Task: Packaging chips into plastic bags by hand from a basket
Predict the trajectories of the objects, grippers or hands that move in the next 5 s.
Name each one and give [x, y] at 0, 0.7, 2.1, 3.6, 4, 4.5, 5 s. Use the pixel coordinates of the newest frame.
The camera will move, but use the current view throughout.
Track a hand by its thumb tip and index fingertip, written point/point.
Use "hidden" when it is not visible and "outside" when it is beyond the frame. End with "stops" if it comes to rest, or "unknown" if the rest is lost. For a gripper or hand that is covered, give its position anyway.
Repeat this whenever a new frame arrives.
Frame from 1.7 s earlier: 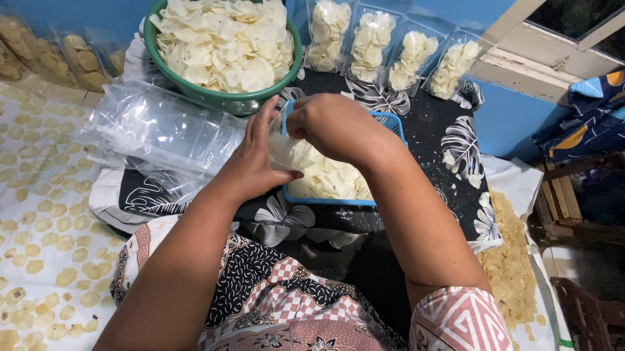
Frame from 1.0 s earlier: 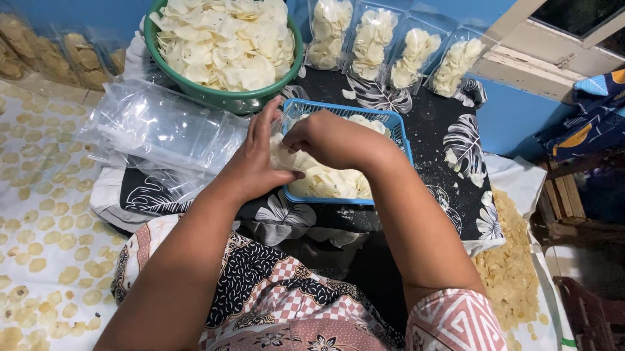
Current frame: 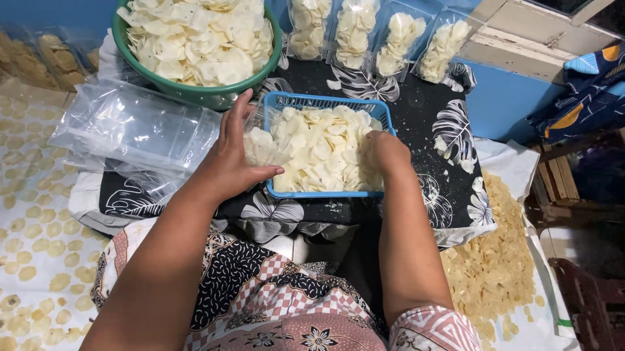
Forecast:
right hand: [371, 151]/[366, 139] [382, 134]/[379, 131] [383, 139]/[378, 135] [272, 144]/[264, 144] [278, 135]/[259, 140] [349, 162]/[357, 150] [360, 151]/[355, 145]

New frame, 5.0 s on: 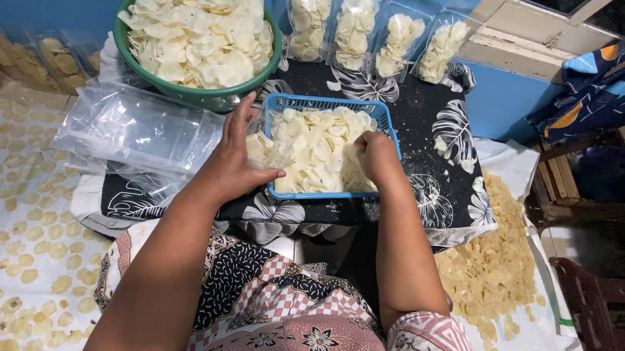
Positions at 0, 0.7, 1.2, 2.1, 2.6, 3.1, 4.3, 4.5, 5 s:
clear plastic bag of chips: [263, 148] [264, 152] [261, 155] [253, 144] [236, 160] [258, 160] [290, 165] [288, 172] [292, 175]
left hand: [284, 174]/[251, 93] [279, 177]/[253, 97] [275, 175]/[254, 97] [276, 173]/[235, 86] [228, 183]/[178, 64] [229, 154]/[223, 82] [275, 154]/[286, 133] [276, 155]/[285, 138] [278, 152]/[284, 140]
right hand: [361, 150]/[356, 145] [282, 143]/[284, 145] [274, 158]/[274, 159] [318, 133]/[302, 128] [279, 184]/[273, 149] [265, 196]/[273, 149] [320, 152]/[322, 145] [322, 152]/[326, 151] [325, 149]/[327, 150]

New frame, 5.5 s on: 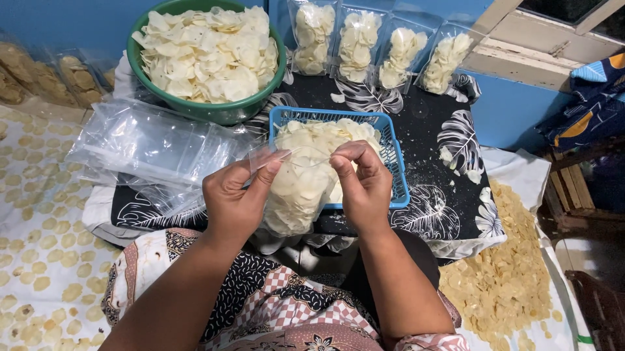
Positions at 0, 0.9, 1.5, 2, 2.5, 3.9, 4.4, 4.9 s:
clear plastic bag of chips: [294, 191] [290, 188] [290, 186] [293, 187] [295, 189] [295, 195] [300, 202] [297, 204]
left hand: [278, 162]/[278, 154] [273, 160]/[276, 155] [272, 159]/[279, 156] [277, 163]/[282, 158] [282, 165]/[284, 159] [282, 169]/[285, 164] [285, 166]/[290, 163] [295, 177]/[291, 171]
right hand: [332, 156]/[333, 160] [324, 163]/[326, 159] [327, 165]/[328, 165] [320, 171]/[323, 162] [327, 165]/[328, 165] [324, 171]/[328, 168] [329, 171]/[330, 174] [316, 177]/[319, 174]

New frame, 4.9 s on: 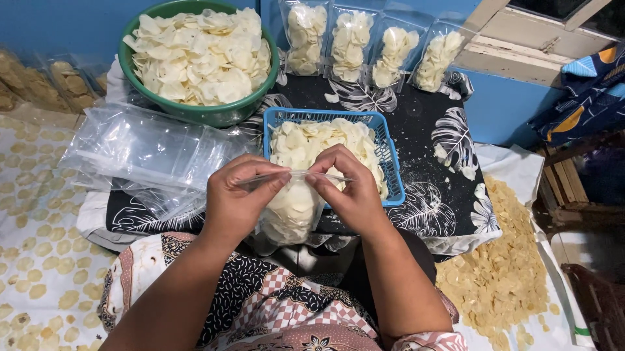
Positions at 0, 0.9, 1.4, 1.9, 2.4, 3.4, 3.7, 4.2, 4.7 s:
clear plastic bag of chips: [291, 205] [263, 165] [297, 128] [302, 132] [317, 133] [424, 87] [428, 70] stops
left hand: [289, 178]/[285, 172] [234, 165]/[204, 98] [259, 150]/[273, 144] [260, 156]/[272, 151] [262, 158]/[272, 150] [289, 182]/[285, 149] [294, 184]/[294, 148] [296, 187]/[296, 155] [296, 189]/[295, 157]
right hand: [309, 177]/[312, 174] [281, 201]/[286, 169] [296, 177]/[315, 139] [312, 169]/[315, 170] [324, 173]/[328, 177] [426, 119]/[428, 118] [430, 105]/[432, 107] [422, 109]/[428, 103] [420, 110]/[425, 107]

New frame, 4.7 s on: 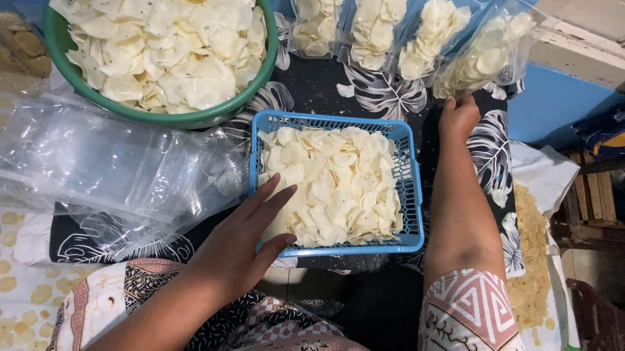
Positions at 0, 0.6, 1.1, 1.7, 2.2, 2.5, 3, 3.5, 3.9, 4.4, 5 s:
empty clear plastic bag: hidden hidden hidden [75, 165] [54, 163] [12, 161] [233, 212] [283, 206] [267, 189] [226, 237] [240, 228]
left hand: [289, 241]/[290, 192] [280, 250]/[283, 200] [159, 189]/[152, 162] [155, 192]/[129, 148] [156, 182]/[125, 141] outside outside/[80, 193] [190, 228]/[203, 198] [218, 222]/[204, 216] [280, 323]/[253, 300] [254, 299]/[236, 295]
right hand: [451, 99]/[458, 96] [440, 111]/[458, 100] [406, 147]/[411, 136] [343, 182]/[337, 174] [340, 180]/[332, 172] [328, 186]/[328, 177] [317, 226]/[349, 182] [368, 183]/[395, 147] [323, 220]/[322, 196] outside/[254, 270] [263, 291]/[255, 270]

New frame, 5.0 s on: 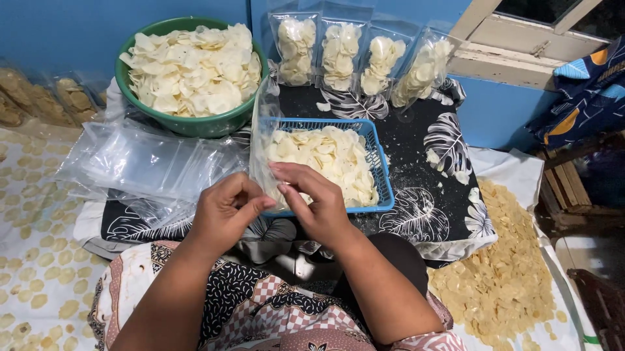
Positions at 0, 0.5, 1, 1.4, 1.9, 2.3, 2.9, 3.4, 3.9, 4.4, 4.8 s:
empty clear plastic bag: [265, 141] [278, 135] [279, 138] [287, 139] [272, 141] [237, 168] [234, 181] [262, 204] [273, 198] [271, 185] [269, 194]
left hand: [273, 200]/[262, 202] [276, 186]/[278, 184] [264, 183]/[255, 155] [272, 179]/[280, 148] [223, 160]/[221, 134] [224, 151]/[198, 144] [220, 160]/[214, 134] [174, 168]/[189, 104] [247, 177]/[222, 124] [282, 180]/[257, 150] [258, 164]/[227, 134]
right hand: [278, 187]/[274, 171] [261, 204]/[270, 166] [281, 183]/[273, 175] [283, 175]/[294, 157] [301, 177]/[311, 182] [281, 178]/[280, 179] [257, 217]/[230, 192] [257, 220]/[234, 186] [247, 204]/[241, 165] [253, 180]/[232, 153] [246, 186]/[232, 158]

